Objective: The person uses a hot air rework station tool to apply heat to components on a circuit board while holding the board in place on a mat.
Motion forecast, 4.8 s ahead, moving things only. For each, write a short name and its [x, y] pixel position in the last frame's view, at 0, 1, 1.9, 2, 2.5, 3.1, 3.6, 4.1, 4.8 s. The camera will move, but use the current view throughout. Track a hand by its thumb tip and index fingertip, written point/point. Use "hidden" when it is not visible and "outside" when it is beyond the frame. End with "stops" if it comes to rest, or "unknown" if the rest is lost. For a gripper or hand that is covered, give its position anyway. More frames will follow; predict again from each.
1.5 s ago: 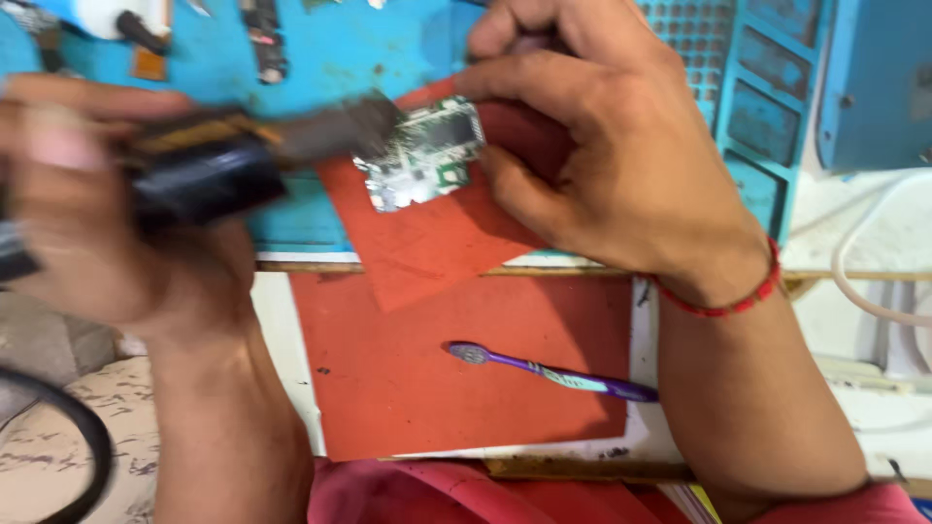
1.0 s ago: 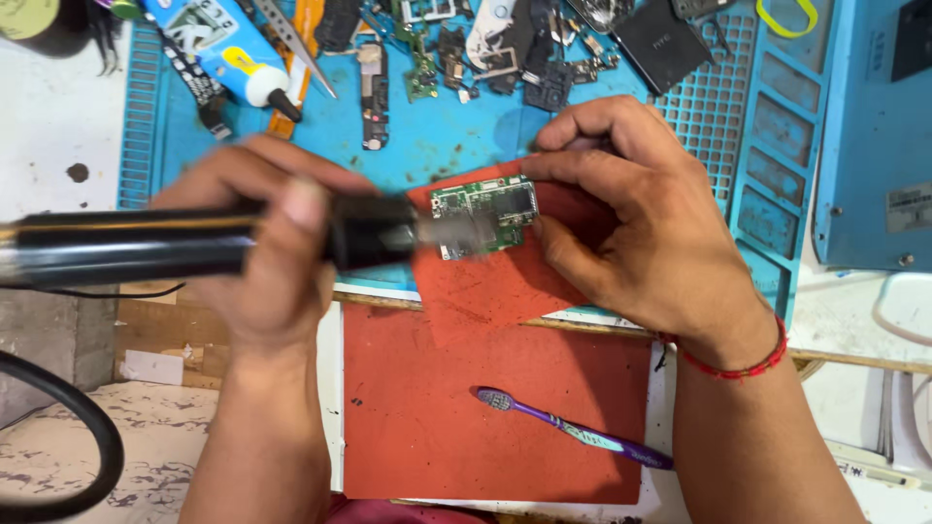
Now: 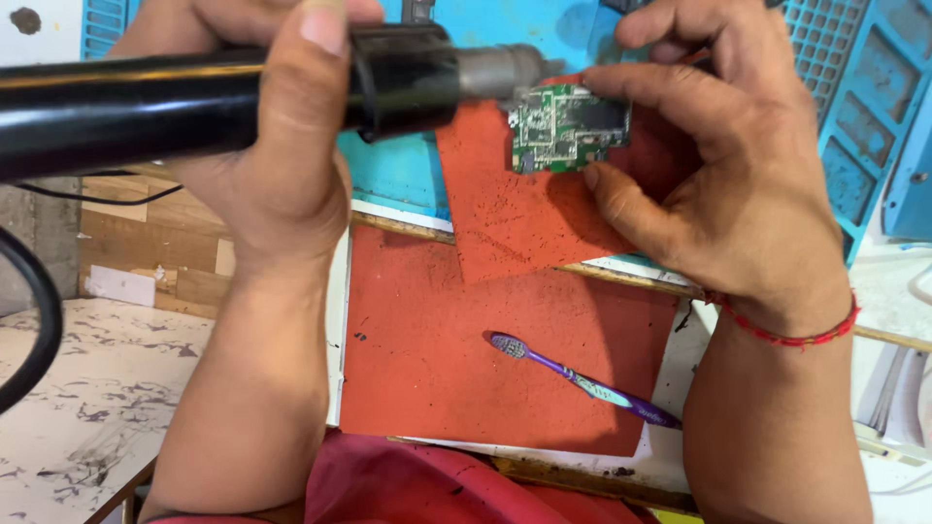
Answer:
black hot air gun with hose: [248, 102] [245, 115] [255, 134] [239, 116] [245, 128] [221, 129] [209, 118] [204, 112] [191, 114]
left hand: [331, 27]/[321, 80] [314, 29]/[317, 83] [334, 62]/[327, 95] [337, 55]/[328, 86] [341, 65]/[329, 94] [329, 73]/[315, 106] [310, 43]/[302, 85] [310, 53]/[297, 99] [301, 36]/[291, 80]
right hand: [595, 179]/[602, 94] [614, 177]/[605, 73] [613, 160]/[609, 78] [611, 163]/[606, 76] [608, 164]/[604, 77] [608, 164]/[599, 72] [611, 156]/[602, 72] [608, 164]/[600, 74] [615, 146]/[608, 59]

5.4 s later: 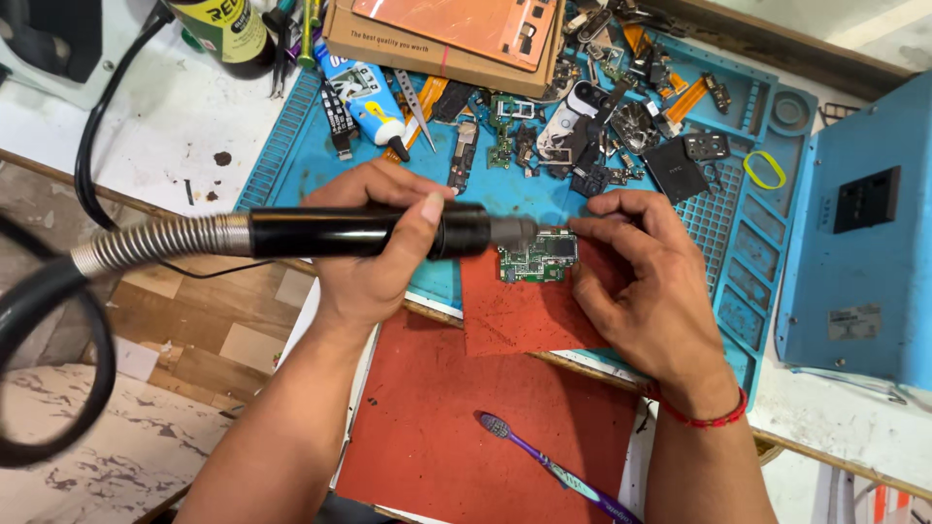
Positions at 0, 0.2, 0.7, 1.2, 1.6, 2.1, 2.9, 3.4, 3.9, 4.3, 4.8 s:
right hand: [582, 271]/[576, 225] [580, 271]/[575, 223] [585, 268]/[577, 220] [583, 265]/[576, 217] [583, 267]/[576, 220] [582, 267]/[575, 219] [587, 270]/[574, 226] [584, 271]/[573, 226] [569, 292]/[560, 228] stops

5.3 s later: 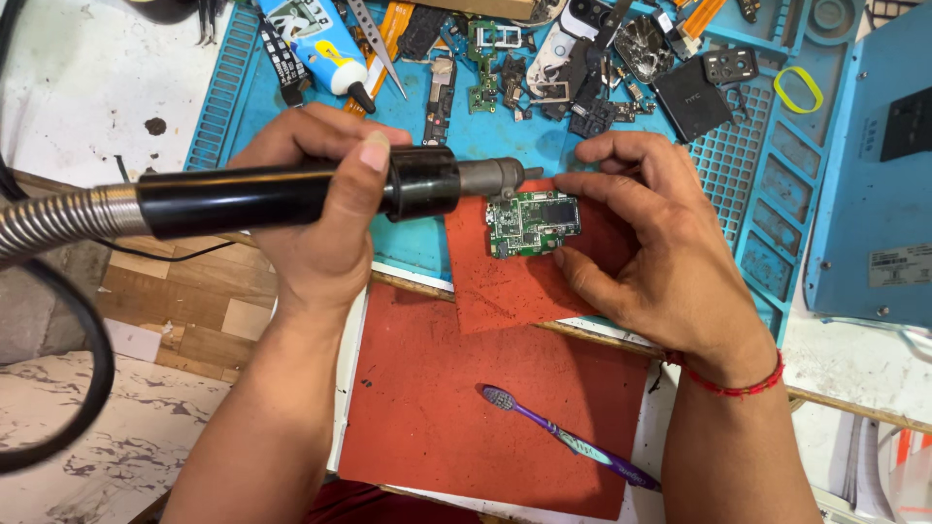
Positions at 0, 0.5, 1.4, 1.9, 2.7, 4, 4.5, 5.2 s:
black hot air gun with hose: [299, 195] [313, 205] [299, 202] [310, 206] [320, 205] [310, 213] [306, 201] [304, 197]
left hand: [378, 152]/[365, 178] [394, 171]/[376, 184] [387, 159]/[369, 177] [398, 168]/[378, 186] [397, 164]/[376, 185] [386, 176]/[369, 200] [388, 170]/[372, 195] [384, 166]/[369, 186]
right hand: [564, 263]/[558, 188] [578, 242]/[572, 186] [574, 242]/[565, 185] [580, 239]/[572, 186] [574, 234]/[573, 182] [577, 240]/[571, 186] [578, 241]/[570, 182] [561, 258]/[560, 181]

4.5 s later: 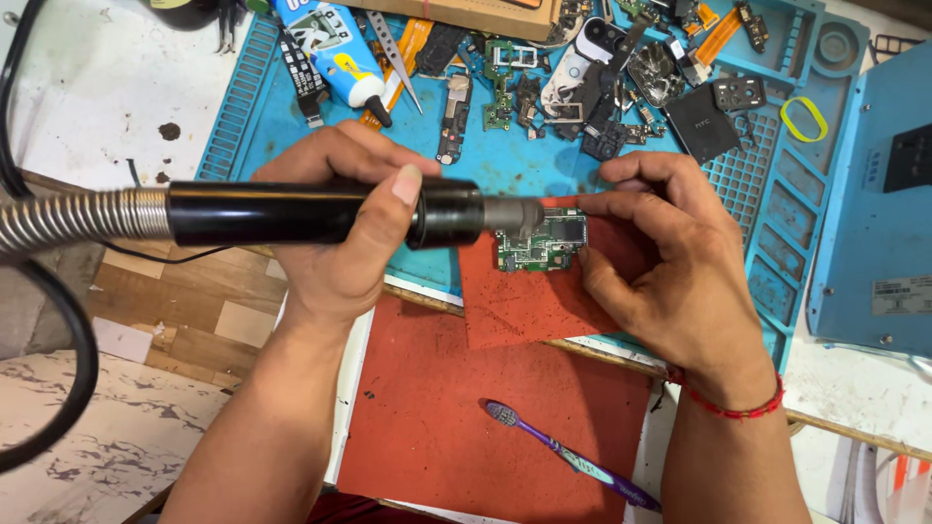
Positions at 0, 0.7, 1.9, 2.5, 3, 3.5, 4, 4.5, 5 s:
black hot air gun with hose: [326, 213] [325, 209] [321, 210] [327, 224] [317, 219] [337, 232] [324, 219] [318, 212] [323, 218]
left hand: [409, 185]/[390, 208] [406, 181]/[387, 200] [407, 176]/[391, 203] [414, 195]/[394, 211] [410, 187]/[390, 200] [417, 204]/[399, 211] [411, 189]/[389, 208] [405, 180]/[386, 198] [399, 173]/[383, 200]
right hand: [588, 259]/[583, 201] [571, 275]/[573, 201] [582, 262]/[573, 207] stops

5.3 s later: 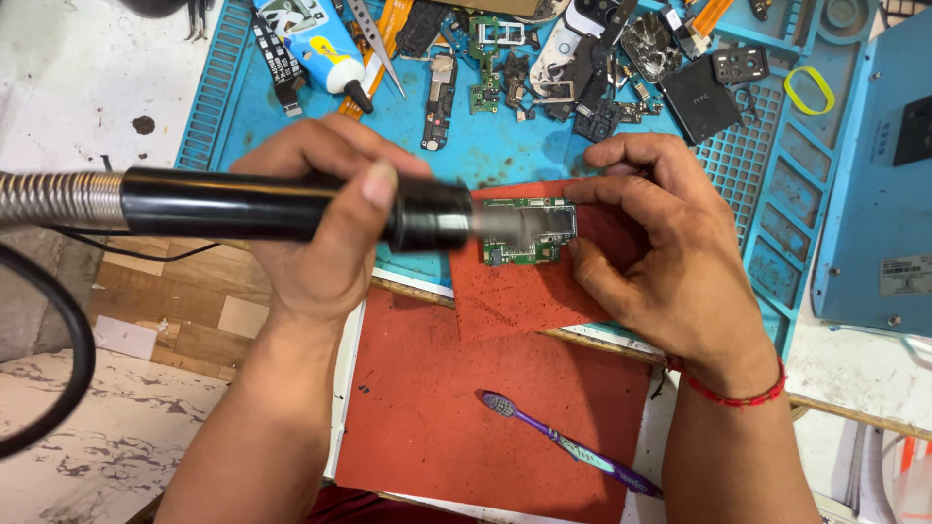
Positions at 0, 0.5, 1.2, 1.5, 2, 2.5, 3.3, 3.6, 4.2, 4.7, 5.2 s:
black hot air gun with hose: [296, 208] [295, 209] [292, 207] [299, 208] [312, 218] [301, 207] [309, 203] [319, 196] [291, 212] [286, 211] [289, 195]
left hand: [386, 178]/[364, 197] [390, 171]/[374, 189] [377, 171]/[362, 191] [364, 166]/[367, 154] [389, 187]/[381, 179] [383, 174]/[375, 183] [384, 168]/[370, 180] [398, 167]/[383, 182] [375, 170]/[355, 189] [370, 167]/[348, 178] [388, 147]/[362, 167]
right hand: [584, 248]/[568, 192] [583, 247]/[567, 187] [583, 246]/[573, 188] [590, 253]/[578, 183] [569, 270]/[569, 184] [586, 255]/[572, 193] [592, 250]/[568, 184] [588, 251]/[570, 184] [582, 238]/[573, 182] [577, 231]/[570, 177] [587, 223]/[576, 168]

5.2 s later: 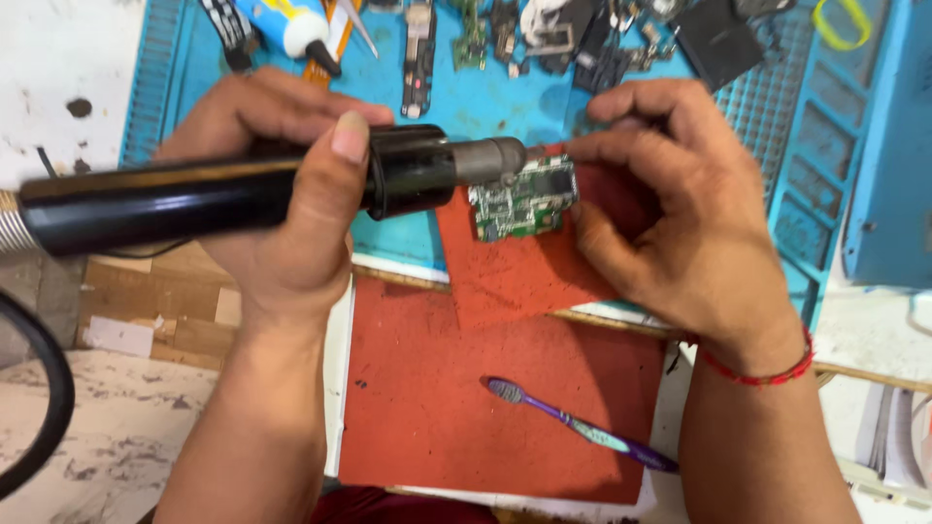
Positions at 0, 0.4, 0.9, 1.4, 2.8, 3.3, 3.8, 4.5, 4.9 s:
black hot air gun with hose: [245, 194] [262, 191] [263, 181] [267, 205] [226, 214] [232, 204] [229, 202] [228, 203] [246, 210]
left hand: [355, 132]/[330, 157] [322, 139]/[298, 155] [332, 139]/[312, 154] [361, 142]/[342, 160] [334, 156]/[318, 182] [339, 155]/[319, 185] [326, 147]/[306, 168] [338, 158]/[316, 178] [349, 159]/[325, 180]
right hand: [585, 205]/[571, 144] [611, 219]/[590, 181] [611, 214]/[587, 170] [597, 216]/[581, 169] [579, 234]/[563, 163] [587, 232]/[564, 167] [582, 230]/[563, 163] [577, 241]/[553, 170] [556, 248]/[555, 167]

